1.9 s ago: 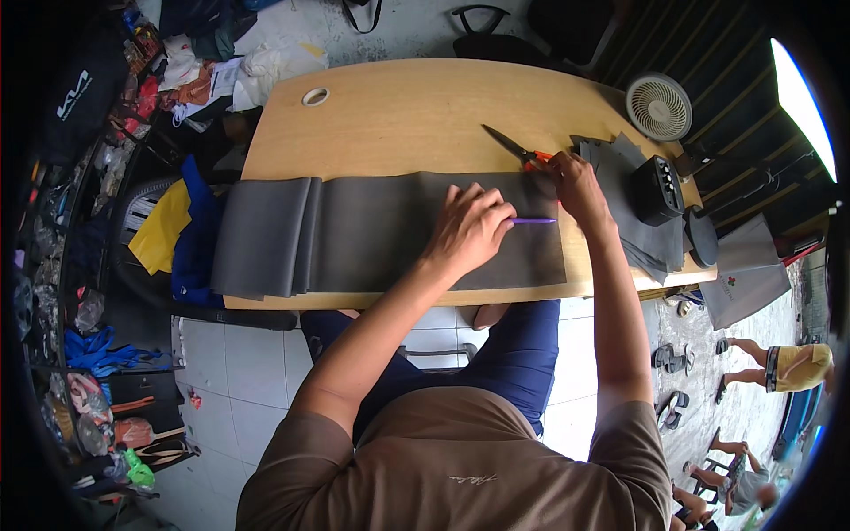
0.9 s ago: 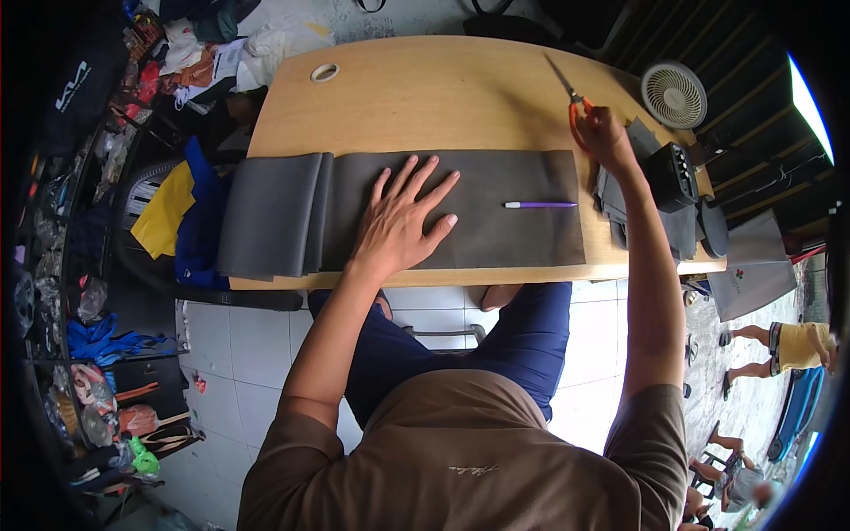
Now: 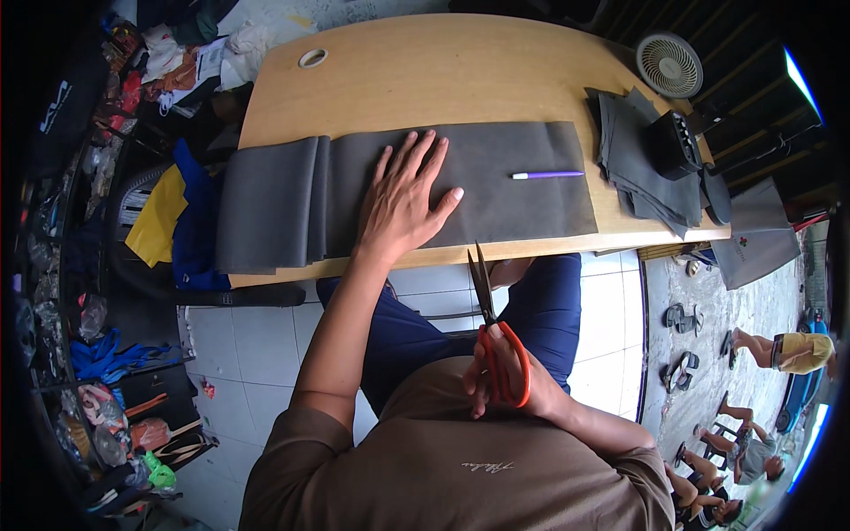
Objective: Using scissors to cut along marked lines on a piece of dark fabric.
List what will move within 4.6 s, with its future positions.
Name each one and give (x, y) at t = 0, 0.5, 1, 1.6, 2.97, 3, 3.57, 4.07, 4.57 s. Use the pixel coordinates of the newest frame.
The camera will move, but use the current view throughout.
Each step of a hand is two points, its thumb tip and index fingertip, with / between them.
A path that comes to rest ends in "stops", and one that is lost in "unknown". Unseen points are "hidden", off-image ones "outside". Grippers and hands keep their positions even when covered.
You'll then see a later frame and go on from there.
orange-handled scissors: (493, 329) (485, 313) (479, 299) (478, 298) (477, 283) (476, 283) (477, 277) (474, 263) (473, 264)
right hand: (491, 323)/(476, 355) (481, 310)/(467, 337) (472, 301)/(458, 321) (469, 310)/(460, 322) (468, 293)/(455, 308) (466, 294)/(455, 307) (476, 279)/(464, 310) (472, 264)/(455, 292) (467, 271)/(458, 294)

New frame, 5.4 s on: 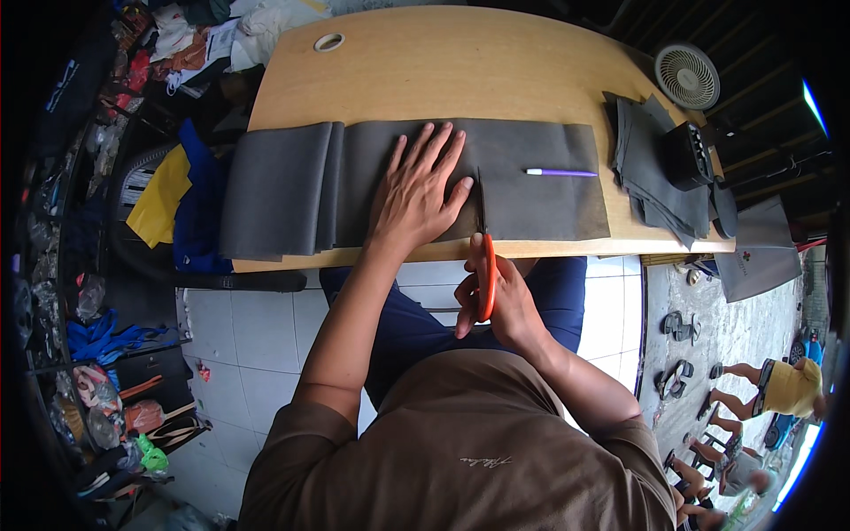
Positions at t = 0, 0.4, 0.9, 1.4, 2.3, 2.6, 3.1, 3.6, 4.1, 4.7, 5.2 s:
orange-handled scissors: (485, 242) (484, 241) (486, 238) (486, 221) (485, 217) (486, 208) (486, 200) (485, 199) (484, 191) (482, 188) (484, 181)
right hand: (483, 239)/(465, 268) (480, 244)/(461, 259) (483, 234)/(465, 266) (485, 212)/(465, 253) (481, 219)/(466, 251) (486, 203)/(475, 251) (468, 217)/(470, 241) (464, 220)/(467, 239) (478, 181)/(465, 229) (465, 197)/(462, 227) (475, 175)/(457, 205)

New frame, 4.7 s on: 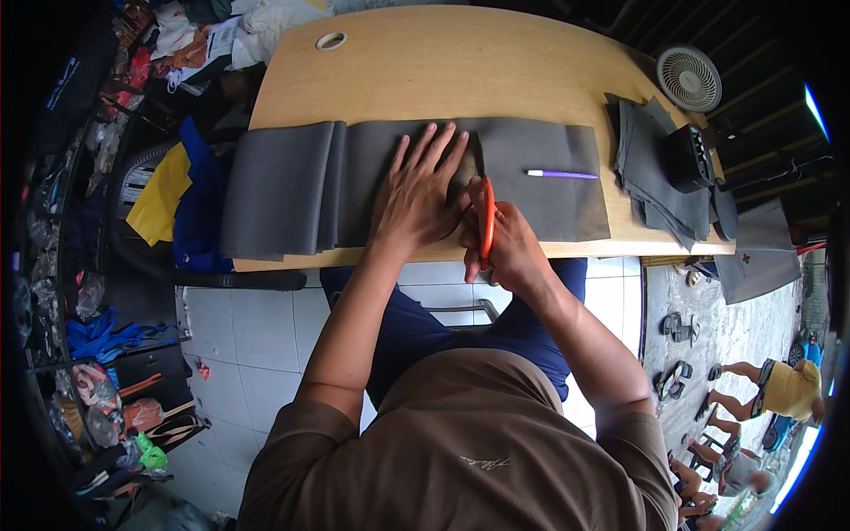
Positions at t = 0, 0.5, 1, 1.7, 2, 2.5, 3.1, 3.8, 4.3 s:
orange-handled scissors: (485, 189) (486, 183) (483, 181) (480, 178) (485, 174) (484, 171) (487, 166) (494, 157) (558, 79)
long folded strip of dark fabric: (405, 185) (405, 185) (405, 185) (405, 185) (405, 185) (405, 185) (405, 185) (405, 185) (359, 188)
left hand: (465, 183)/(462, 129) (468, 187)/(462, 129) (468, 186)/(463, 130) (466, 187)/(464, 129) (470, 188)/(466, 134) (471, 188)/(470, 137) (471, 187)/(469, 137) (474, 185)/(474, 134) (492, 186)/(489, 138)
right hand: (467, 198)/(464, 227) (478, 176)/(459, 205) (471, 169)/(462, 212) (467, 187)/(463, 212) (478, 167)/(467, 210) (480, 157)/(471, 205) (479, 167)/(473, 208) (488, 149)/(474, 191) (552, 98)/(569, 101)

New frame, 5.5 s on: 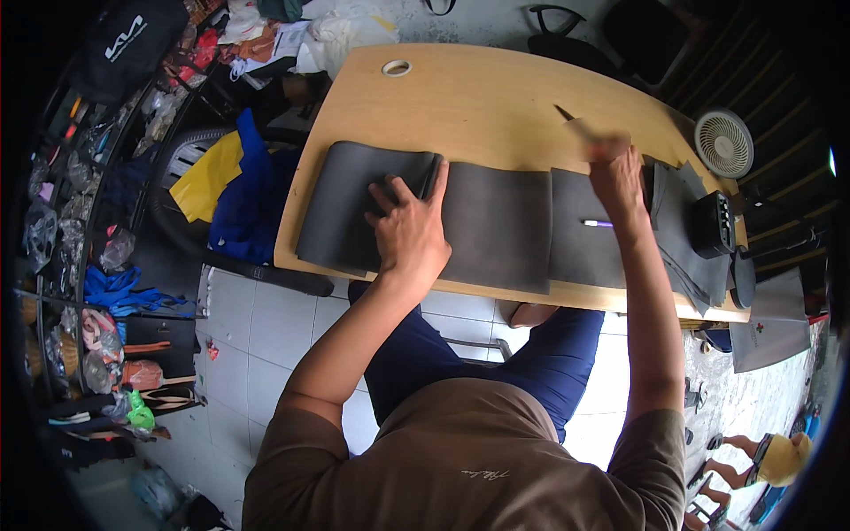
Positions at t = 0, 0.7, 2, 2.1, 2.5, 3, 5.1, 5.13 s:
purple pen: (602, 223) (602, 223) (633, 231) (637, 231) hidden hidden hidden hidden
long folded strip of dark fabric: (428, 219) (401, 214) (406, 233) (411, 231) (413, 228) (421, 226) (429, 219) (430, 219)
square piece of dark fabric: (594, 235) (594, 235) (605, 231) (605, 230) (606, 229) (604, 232) (541, 223) (542, 223)
left hand: (431, 228)/(439, 156) (252, 195)/(254, 148) (285, 200)/(260, 157) (291, 200)/(267, 158) (298, 202)/(274, 161) (343, 189)/(342, 150) (400, 207)/(412, 171) (409, 204)/(421, 170)
right hand: (594, 151)/(607, 142) (526, 259)/(527, 222) (603, 265)/(605, 239) (602, 262)/(606, 241) (598, 247)/(608, 233) (601, 258)/(617, 240) (552, 269)/(546, 246) (548, 272)/(545, 248)

